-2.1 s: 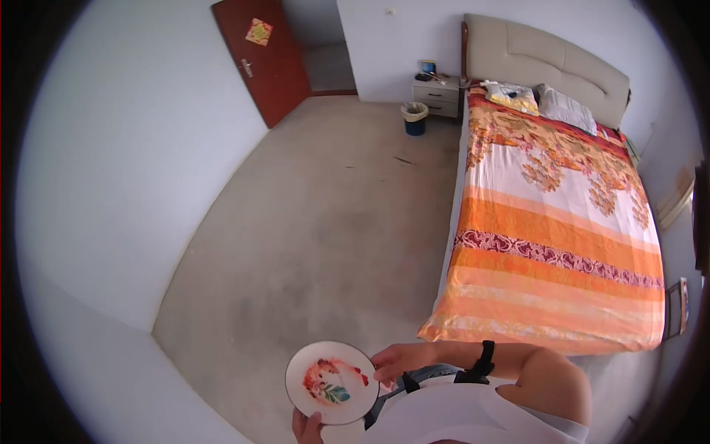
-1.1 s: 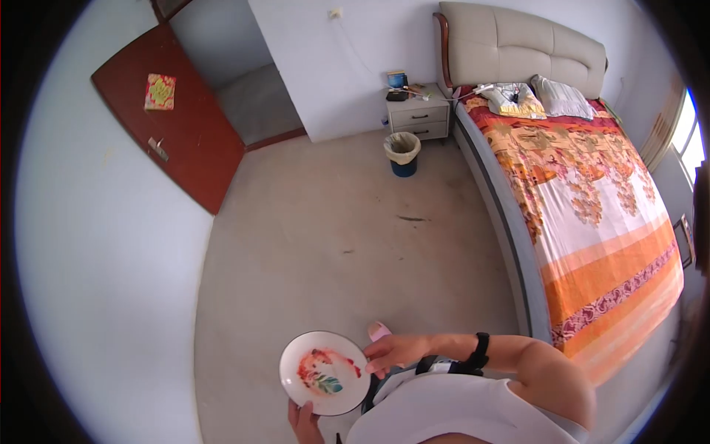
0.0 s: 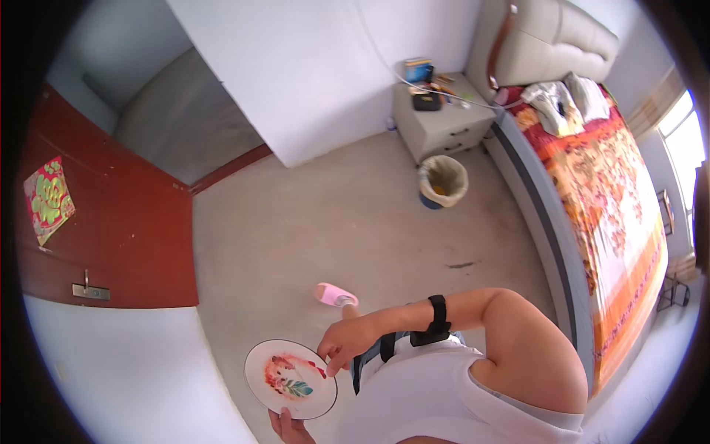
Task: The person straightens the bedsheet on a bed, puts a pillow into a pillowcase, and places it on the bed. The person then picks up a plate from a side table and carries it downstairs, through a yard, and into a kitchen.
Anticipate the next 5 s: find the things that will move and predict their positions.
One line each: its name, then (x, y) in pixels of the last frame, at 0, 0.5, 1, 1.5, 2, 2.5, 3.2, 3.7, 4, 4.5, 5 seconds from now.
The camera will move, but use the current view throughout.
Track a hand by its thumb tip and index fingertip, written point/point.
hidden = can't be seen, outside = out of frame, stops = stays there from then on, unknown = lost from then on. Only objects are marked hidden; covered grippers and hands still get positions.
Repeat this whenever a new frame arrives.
white plate with leaf pattern and red stains: (291, 380) (189, 214) (151, 154) (164, 106) (201, 87) (176, 78) (163, 68) (131, 67) (107, 74) (75, 103) (83, 112)
left hand: (283, 410)/(276, 400) (172, 238)/(177, 233) (140, 175)/(143, 174) (152, 115)/(155, 117) (198, 83)/(199, 88) (171, 76)/(172, 81) (152, 72)/(154, 76) (129, 66)/(129, 73) (102, 77)/(105, 83) (71, 93)/(75, 99) (81, 98)/(83, 105)
right hand: (332, 372)/(331, 366) (206, 207)/(211, 215) (164, 135)/(168, 141) (175, 98)/(176, 102) (218, 75)/(217, 78) (193, 64)/(192, 68) (178, 59)/(177, 64) (143, 52)/(143, 58) (116, 58)/(116, 63) (79, 136)/(79, 142) (81, 150)/(83, 151)

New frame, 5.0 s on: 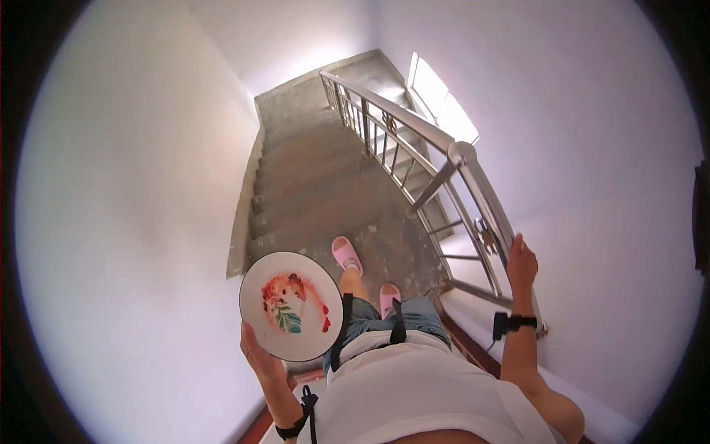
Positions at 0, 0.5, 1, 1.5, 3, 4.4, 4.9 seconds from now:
white plate with leaf pattern and red stains: (291, 306) (279, 250) (271, 249) (274, 258) (280, 269) (282, 266) (298, 273)
left hand: (242, 325)/(255, 311) (230, 245)/(246, 237) (230, 260)/(241, 251) (233, 274)/(244, 265) (259, 286)/(263, 277) (272, 283)/(271, 274) (282, 290)/(284, 279)
right hand: (514, 241)/(518, 242) (540, 292)/(545, 291) (418, 179)/(428, 156) (454, 233)/(468, 207) (461, 247)/(474, 232) (425, 210)/(438, 202) (397, 211)/(409, 201)

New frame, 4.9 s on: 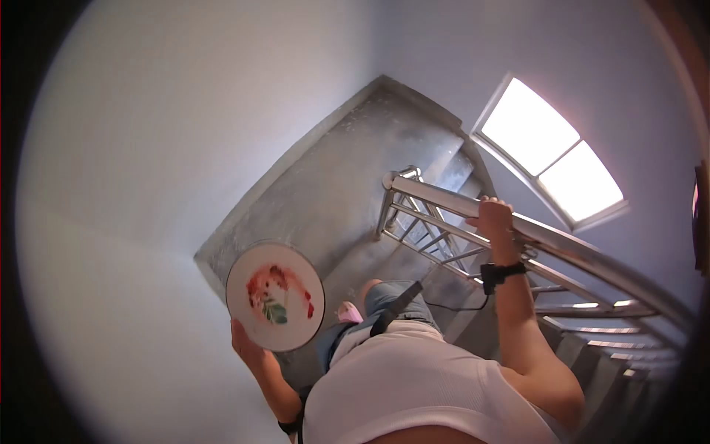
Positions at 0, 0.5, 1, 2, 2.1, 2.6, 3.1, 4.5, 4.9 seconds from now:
white plate with leaf pattern and red stains: (275, 297) (289, 314) (357, 413) (276, 337) (282, 331) (275, 313) (223, 366) hidden hidden
left hand: (233, 319)/(245, 305) (251, 333)/(256, 321) (253, 432)/(276, 393) (199, 260)/(248, 253) (204, 256)/(256, 254) (198, 246)/(240, 244) (127, 305)/(170, 296) unknown
right hand: (465, 219)/(482, 201) (547, 250)/(561, 230) (564, 389)/(585, 367) unknown

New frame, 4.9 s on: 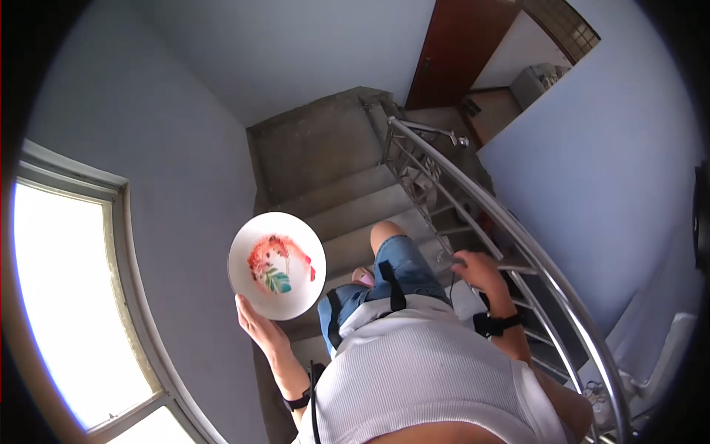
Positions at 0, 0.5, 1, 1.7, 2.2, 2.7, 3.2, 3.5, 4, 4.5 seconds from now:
white plate with leaf pattern and red stains: (276, 266) (264, 250) (261, 248) (271, 255) (261, 251) (255, 223) (248, 219) (252, 230) (265, 200) (287, 268)
left hand: (239, 299)/(247, 286) (235, 283)/(237, 273) (207, 274)/(221, 258) (212, 301)/(219, 273) (154, 258)/(195, 232) (169, 228)/(203, 204) (158, 216)/(209, 196) (161, 212)/(214, 185) (178, 212)/(219, 184) (107, 296)/(168, 239)
right hand: (462, 262)/(465, 250) (470, 183)/(473, 173) (523, 258)/(539, 254) (472, 263)/(483, 249) (494, 355)/(513, 338) (451, 357)/(473, 340) (441, 379)/(469, 369) (406, 373)/(429, 370) (465, 326)/(482, 315) (552, 392)/(575, 374)

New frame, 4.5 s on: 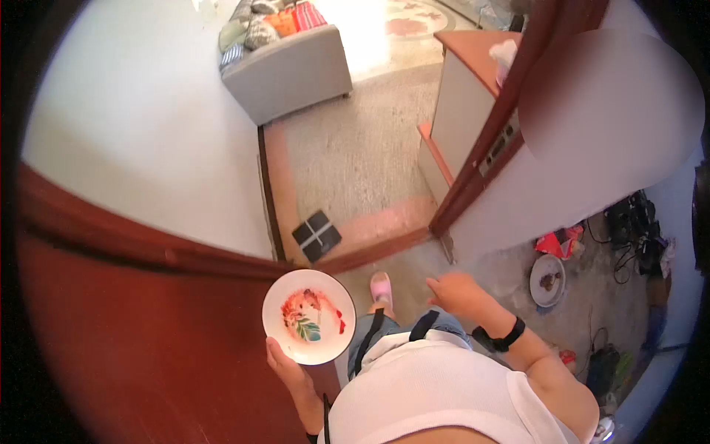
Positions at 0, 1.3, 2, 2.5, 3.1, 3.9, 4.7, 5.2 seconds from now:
white plate with leaf pattern and red stains: (308, 316) (278, 322) (274, 295) (343, 154) (397, 93) (412, 62) (369, 61) (360, 58)
left hand: (270, 348)/(279, 334) (223, 380)/(235, 361) (223, 328)/(242, 320) (302, 163)/(314, 168) (373, 96)/(379, 102) (399, 63)/(402, 67) (360, 62)/(363, 65) (352, 58)/(354, 61)
right hand: (438, 309)/(445, 295) (494, 270)/(485, 255) (428, 244)/(426, 232) (442, 164)/(445, 162) (421, 87)/(420, 93) (426, 58)/(425, 62) (380, 57)/(380, 60) (368, 56)/(368, 58)

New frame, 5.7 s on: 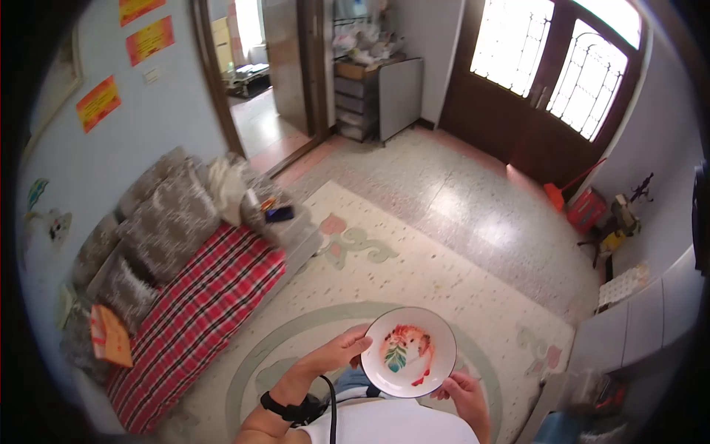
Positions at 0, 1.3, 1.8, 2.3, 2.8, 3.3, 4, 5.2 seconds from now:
white plate with leaf pattern and red stains: (408, 352) (516, 154) (546, 148) (548, 132) (542, 125) (541, 114) (511, 103) (480, 89)
dark brown door leaf with barred glass window: (505, 67) (505, 67) (505, 67) (505, 67) (496, 63) (493, 61) (457, 85) (434, 68)
sheer beige mesh door curtain: hidden hidden hidden hidden hidden hidden (506, 83) (488, 73)
left hand: (372, 336)/(382, 337) (502, 144)/(498, 150) (539, 136)/(538, 141) (529, 103)/(529, 103) (521, 97)/(518, 93) (519, 99)/(519, 95) (498, 117)/(492, 118) (469, 103)/(465, 106)
right hand: (446, 379)/(437, 382) (534, 164)/(529, 166) (553, 157)/(550, 157) (556, 139)/(553, 139) (549, 131)/(547, 132) (548, 119)/(546, 119) (519, 106)/(517, 107) (486, 92)/(486, 92)

